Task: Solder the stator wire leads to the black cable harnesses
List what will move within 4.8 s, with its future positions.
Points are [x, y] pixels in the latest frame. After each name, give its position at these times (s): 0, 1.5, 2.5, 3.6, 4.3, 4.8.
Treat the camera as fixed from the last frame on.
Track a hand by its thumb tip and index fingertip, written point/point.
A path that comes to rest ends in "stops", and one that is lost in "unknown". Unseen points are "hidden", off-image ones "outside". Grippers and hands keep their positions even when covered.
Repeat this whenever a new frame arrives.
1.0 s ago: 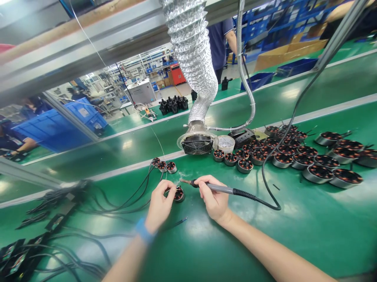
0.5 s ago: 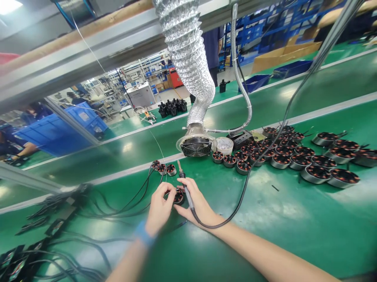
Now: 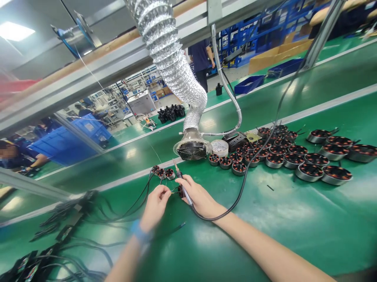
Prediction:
grey soldering iron: [185, 191] [188, 192] [184, 193] [189, 192] [193, 188] [192, 192]
copper-wound stator: [182, 191] [182, 193] [180, 192] [182, 189] [173, 181] [169, 182]
black cable harness: [121, 222] [137, 234] [127, 221] [122, 223] [120, 224] [118, 228]
left hand: [172, 191]/[170, 197] [182, 197]/[175, 197] [174, 197]/[174, 199] [173, 193]/[174, 193] [171, 177]/[172, 179] [173, 181]/[171, 178]
right hand: [188, 196]/[175, 182] [190, 197]/[178, 183] [188, 195]/[175, 186] [184, 194]/[178, 182] [185, 186]/[182, 177] [185, 186]/[182, 178]

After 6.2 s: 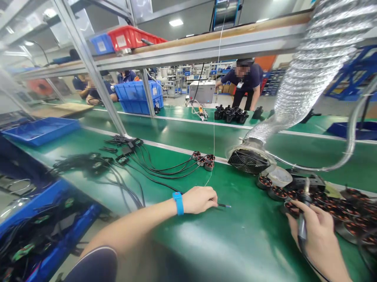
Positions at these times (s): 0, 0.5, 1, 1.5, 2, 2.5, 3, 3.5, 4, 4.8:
grey soldering iron: [303, 219] [231, 198] [238, 194] [239, 196] [239, 196] [239, 196] [240, 196] [242, 196] [249, 199] [250, 198]
copper-wound stator: [293, 208] [225, 192] [226, 189] [225, 191] [225, 192] [226, 193] [227, 192] [231, 191] stops
black cable harness: [165, 185] [165, 184] [172, 184] [174, 187] [174, 187] [174, 187] [167, 185] [171, 186] [178, 185] [175, 184]
left hand: [217, 206]/[214, 205] [222, 184]/[215, 190] [226, 191]/[224, 197] [232, 178]/[224, 185] [237, 185]/[229, 192] [237, 187]/[228, 192] [222, 210]/[219, 213] [223, 187]/[222, 186] [230, 192]/[226, 195] [228, 193]/[223, 193]
right hand: [286, 214]/[289, 198] [227, 198]/[223, 185] [226, 196]/[232, 182] [225, 198]/[235, 183] [224, 196]/[236, 183] [224, 197]/[236, 183] [227, 196]/[236, 182] [229, 193]/[236, 183] [234, 192]/[241, 185] [233, 191]/[239, 186]

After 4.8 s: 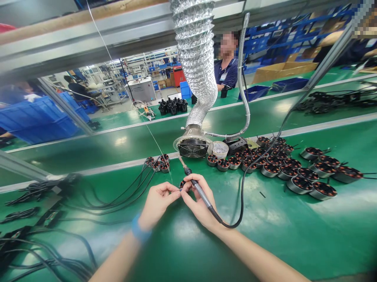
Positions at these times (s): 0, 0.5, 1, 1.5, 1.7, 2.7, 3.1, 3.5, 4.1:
grey soldering iron: [199, 189] [199, 190] [192, 197] [192, 196] [191, 196] [218, 192] [214, 192] [221, 188] [196, 186]
copper-wound stator: [184, 186] [185, 185] [183, 194] hidden hidden [185, 186] stops
black cable harness: [115, 222] [115, 223] [117, 234] [112, 243] [112, 243] [115, 237] stops
left hand: [182, 192]/[179, 194] [181, 192]/[178, 196] [181, 194]/[178, 195] [186, 204]/[179, 207] [185, 203]/[178, 208] [179, 187]/[178, 190] stops
right hand: [183, 190]/[187, 180] [183, 191]/[186, 183] [184, 199]/[183, 189] [182, 196]/[180, 187] [183, 195]/[179, 189] [201, 186]/[197, 191] [198, 187]/[194, 191] [204, 182]/[200, 183] [187, 192]/[186, 174]

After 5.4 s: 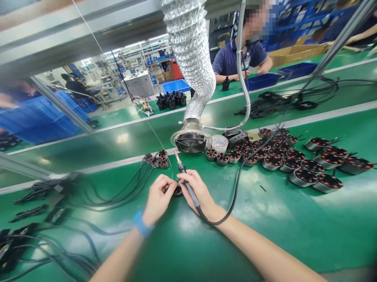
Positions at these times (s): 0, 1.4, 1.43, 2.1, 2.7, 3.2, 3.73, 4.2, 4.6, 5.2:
grey soldering iron: [189, 187] [216, 191] [216, 191] [219, 188] [218, 188] [200, 188] [191, 186] [193, 185] [187, 192] [187, 192]
right hand: [185, 185]/[176, 176] [203, 184]/[198, 190] [203, 184]/[197, 190] [205, 181]/[199, 185] [204, 181]/[198, 186] [190, 181]/[184, 178] [184, 183]/[178, 174] [184, 186]/[180, 174] [181, 190]/[175, 181] [182, 189]/[172, 182]

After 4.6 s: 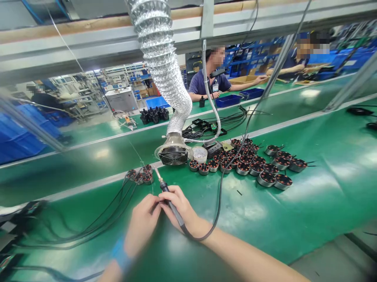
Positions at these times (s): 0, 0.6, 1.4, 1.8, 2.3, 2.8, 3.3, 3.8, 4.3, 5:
grey soldering iron: [172, 206] [172, 206] [172, 202] [190, 194] [195, 199] [197, 196] [175, 196] [172, 199] [172, 195] [174, 196]
copper-wound stator: hidden hidden [162, 205] [162, 204] [162, 204] [162, 204] [161, 204] [164, 202] [168, 196] [167, 198]
black cable harness: [85, 276] [83, 278] [86, 273] [87, 270] [87, 269] [87, 269] [85, 270] [81, 276] [108, 271] [115, 280]
left hand: [162, 204]/[165, 205] [161, 204]/[164, 204] [159, 197]/[162, 201] [161, 194]/[163, 198] [161, 194]/[162, 198] [161, 195]/[161, 199] [161, 195]/[161, 198] [160, 195]/[159, 199] [164, 193]/[162, 200] [160, 204]/[158, 203]
right hand: [165, 205]/[159, 196] [167, 204]/[156, 197] [168, 199]/[159, 193] [180, 188]/[177, 187] [182, 195]/[178, 199] [184, 192]/[179, 196] [166, 204]/[165, 186] [167, 209]/[163, 189] [172, 201]/[164, 190] [169, 200]/[163, 190]

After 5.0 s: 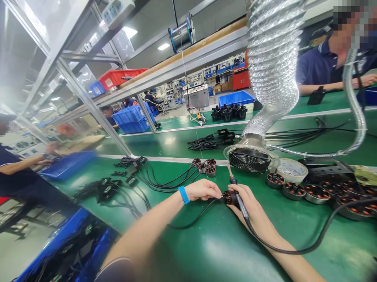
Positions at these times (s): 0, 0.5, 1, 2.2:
black cable harness: [180, 227] [177, 227] [178, 225] [176, 220]

